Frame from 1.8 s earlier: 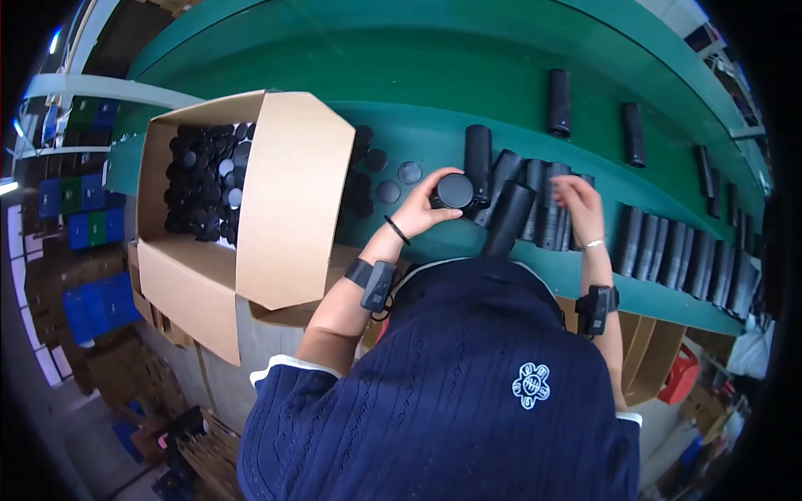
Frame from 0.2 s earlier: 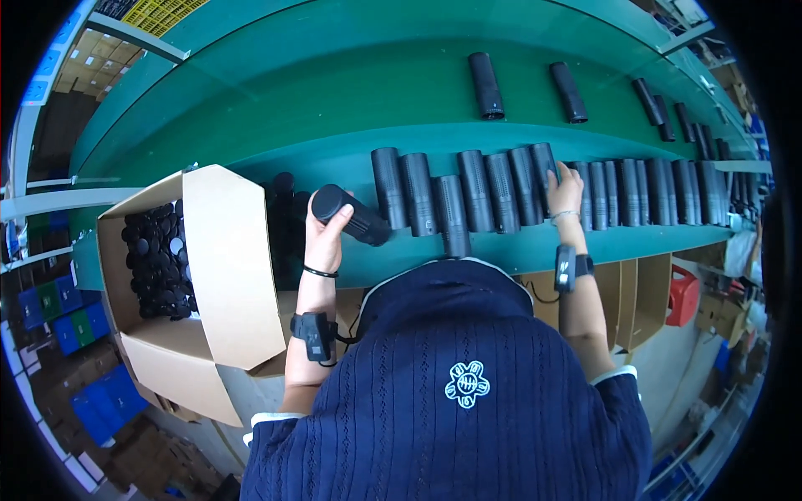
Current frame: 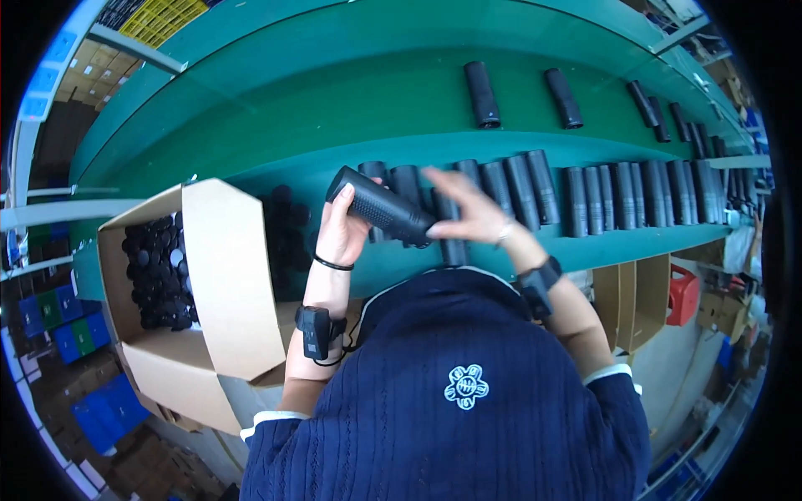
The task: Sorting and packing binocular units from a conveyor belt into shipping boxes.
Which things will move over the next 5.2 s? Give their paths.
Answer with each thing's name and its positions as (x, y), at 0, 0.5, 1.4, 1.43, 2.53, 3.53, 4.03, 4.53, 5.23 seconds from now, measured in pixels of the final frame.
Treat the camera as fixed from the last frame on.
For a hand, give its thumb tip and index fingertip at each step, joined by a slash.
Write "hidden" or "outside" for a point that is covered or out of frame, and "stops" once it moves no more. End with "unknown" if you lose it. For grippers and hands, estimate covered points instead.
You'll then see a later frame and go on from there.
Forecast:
black cylindrical tube: (381, 207) (384, 99) (488, 86) stops
black cylindrical tube: (375, 178) (372, 206) (368, 236) (366, 230) hidden hidden hidden hidden hidden
black cylindrical tube: (407, 188) (407, 188) (407, 188) (407, 188) (413, 213) (585, 170) hidden hidden hidden
black cylindrical tube: (450, 219) (450, 219) (450, 219) (450, 219) (450, 219) (450, 219) (446, 228) (443, 228) (604, 190)
black cylindrical tube: (471, 179) (471, 179) (471, 179) (471, 179) (471, 179) (471, 179) (471, 179) (471, 179) (469, 200)
left hand: (345, 187)/(358, 177) (376, 189)/(351, 178) (381, 239)/(373, 213) (376, 236)/(370, 211) (416, 227)/(399, 188) (435, 200)/(415, 186) (449, 205)/(436, 190) (455, 241)/(444, 205) (481, 188)/(445, 171)
right hand: (441, 223)/(435, 173) (395, 119)/(407, 95) (374, 218)/(369, 217) (370, 214)/(366, 215) (497, 196)/(490, 189) (577, 197)/(600, 171) (570, 183)/(577, 174) (456, 222)/(444, 209) (601, 212)/(620, 194)

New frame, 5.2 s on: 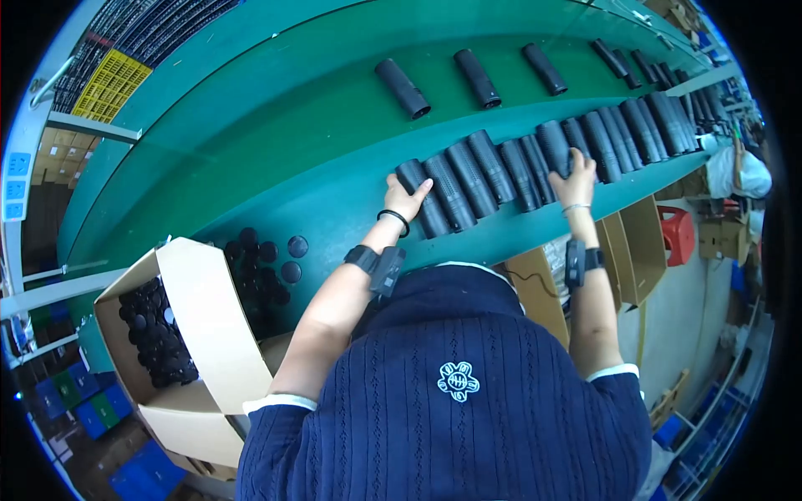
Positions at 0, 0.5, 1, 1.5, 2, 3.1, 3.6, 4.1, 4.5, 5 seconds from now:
black cylindrical tube: (424, 198) (401, 208) (405, 211) (393, 203) (607, 130) (529, 156) hidden hidden hidden hidden
black cylindrical tube: (450, 192) (450, 192) (450, 192) (450, 192) (450, 192) (439, 191) (430, 194) (410, 207) (409, 195) (390, 201)
black cylindrical tube: (472, 179) (472, 179) (472, 179) (472, 179) (472, 179) (472, 179) (472, 179) (436, 193) (429, 201) (438, 193)
black cylindrical tube: (493, 167) (493, 167) (493, 167) (493, 167) (493, 167) (493, 167) (493, 167) (458, 188) (454, 190) (473, 212)
left hand: (431, 183)/(394, 176) (403, 191)/(392, 179) (418, 231)/(404, 190) (397, 202)/(396, 184) (437, 191)/(422, 185) (437, 187)/(412, 175) (432, 188)/(409, 180) (421, 196)/(402, 188) (436, 212)/(393, 169) (478, 233)/(471, 193)
right hand: (560, 173)/(574, 148) (536, 175)/(555, 151) (487, 180)/(485, 167) (409, 207)/(404, 176) (610, 157)/(627, 136) (534, 182)/(546, 161) (565, 172)/(580, 149) (454, 197)/(471, 177) (461, 214)/(459, 176) (496, 202)/(485, 189)

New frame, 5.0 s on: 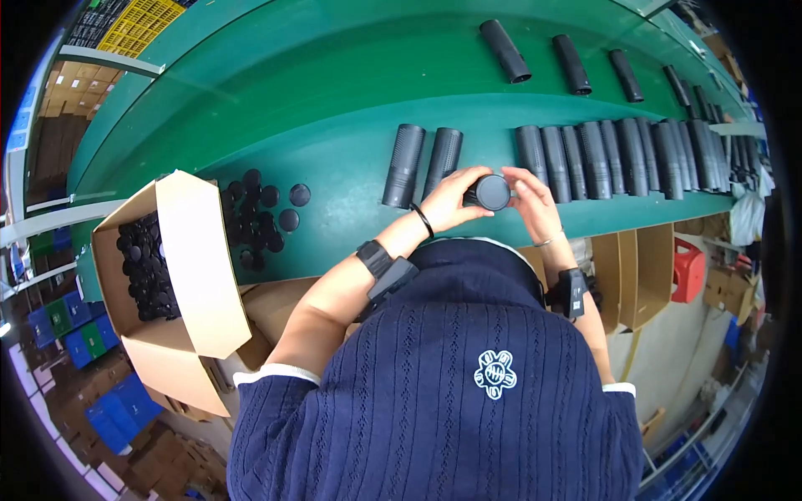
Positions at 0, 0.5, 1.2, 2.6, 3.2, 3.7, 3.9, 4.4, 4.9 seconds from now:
black cylindrical tube: (402, 165) (402, 165) (402, 165) (448, 171) (435, 171) (463, 168) (467, 185) (461, 168) (469, 181)
black cylindrical tube: (441, 163) (441, 163) (441, 163) (577, 132) (645, 155) hidden hidden hidden hidden
black cylindrical tube: (489, 192) (487, 176) (532, 156) hidden hidden hidden hidden hidden hidden
left hand: (490, 216)/(491, 173) (468, 160)/(478, 145) (475, 163)/(454, 124) (457, 162)/(421, 131) (447, 146)/(429, 137) (470, 194)/(468, 151) (471, 212)/(473, 167) (474, 190)/(465, 143) (478, 212)/(476, 161)
right hand: (515, 188)/(506, 172) (489, 207)/(496, 154) (527, 184)/(556, 151) (577, 171)/(602, 144) (670, 194)/(681, 201) (584, 155)/(577, 150) (487, 178)/(477, 167) (463, 203)/(470, 162) (470, 202)/(473, 165)

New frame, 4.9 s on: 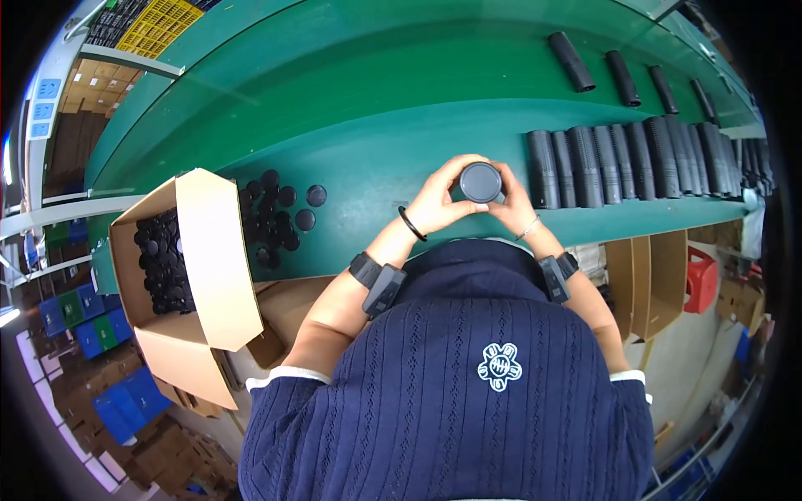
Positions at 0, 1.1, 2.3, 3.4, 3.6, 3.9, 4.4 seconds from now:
black cylindrical tube: (480, 183) (455, 174) hidden hidden hidden hidden hidden
black cylindrical tube: hidden hidden hidden (574, 332) (564, 330) (583, 315) hidden
left hand: (488, 212)/(486, 163) (466, 194)/(450, 152) (504, 224)/(510, 220) (604, 298)/(600, 297) (595, 291)/(590, 290) (597, 285)/(584, 289) (602, 296)/(593, 285)
right hand: (482, 204)/(485, 168) (457, 196)/(458, 150) (544, 281)/(538, 262) (565, 336)/(563, 336) (557, 328)/(560, 336) (577, 317)/(583, 319) (599, 322)/(592, 327)

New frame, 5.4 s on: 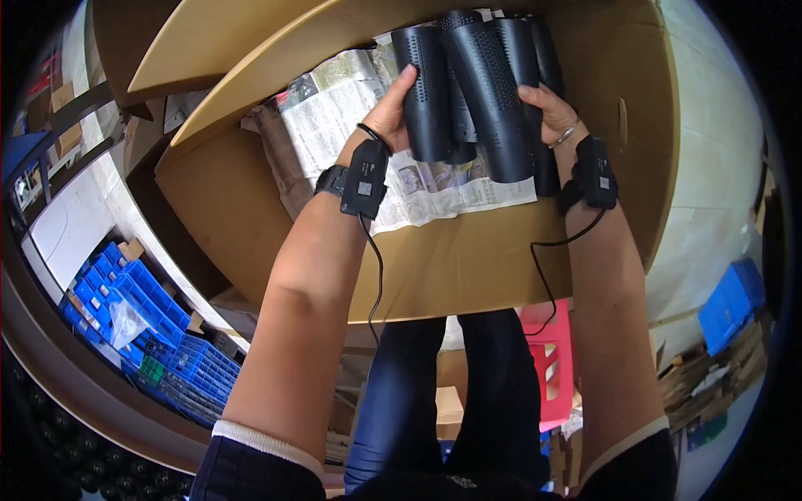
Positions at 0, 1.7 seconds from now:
bunch of black tubes: (470, 93) outside
left hand: (403, 63)/(436, 77) outside/(289, 492)
right hand: (519, 87)/(490, 80) outside/(282, 496)

